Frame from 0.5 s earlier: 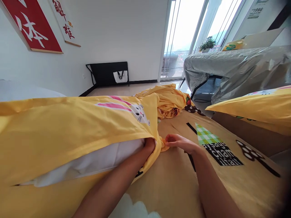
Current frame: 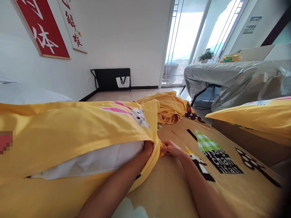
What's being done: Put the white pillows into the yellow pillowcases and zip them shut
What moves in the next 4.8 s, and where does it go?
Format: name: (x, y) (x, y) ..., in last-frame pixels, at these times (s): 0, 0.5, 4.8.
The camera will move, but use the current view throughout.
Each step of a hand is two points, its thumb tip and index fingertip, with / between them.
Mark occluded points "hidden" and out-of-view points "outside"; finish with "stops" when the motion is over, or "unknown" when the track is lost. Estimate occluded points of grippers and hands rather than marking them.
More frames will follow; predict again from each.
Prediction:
yellow rabbit pillowcase: (82, 134) (82, 159) (127, 156)
right hand: (159, 151)/(161, 150) (159, 143)/(157, 141) (199, 166)/(200, 171)

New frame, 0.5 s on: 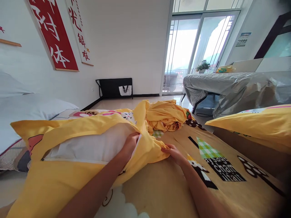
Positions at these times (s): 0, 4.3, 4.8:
yellow rabbit pillowcase: (89, 163) (130, 163) (125, 165)
right hand: (161, 150)/(159, 147) (201, 173)/(203, 180) (214, 182)/(213, 186)

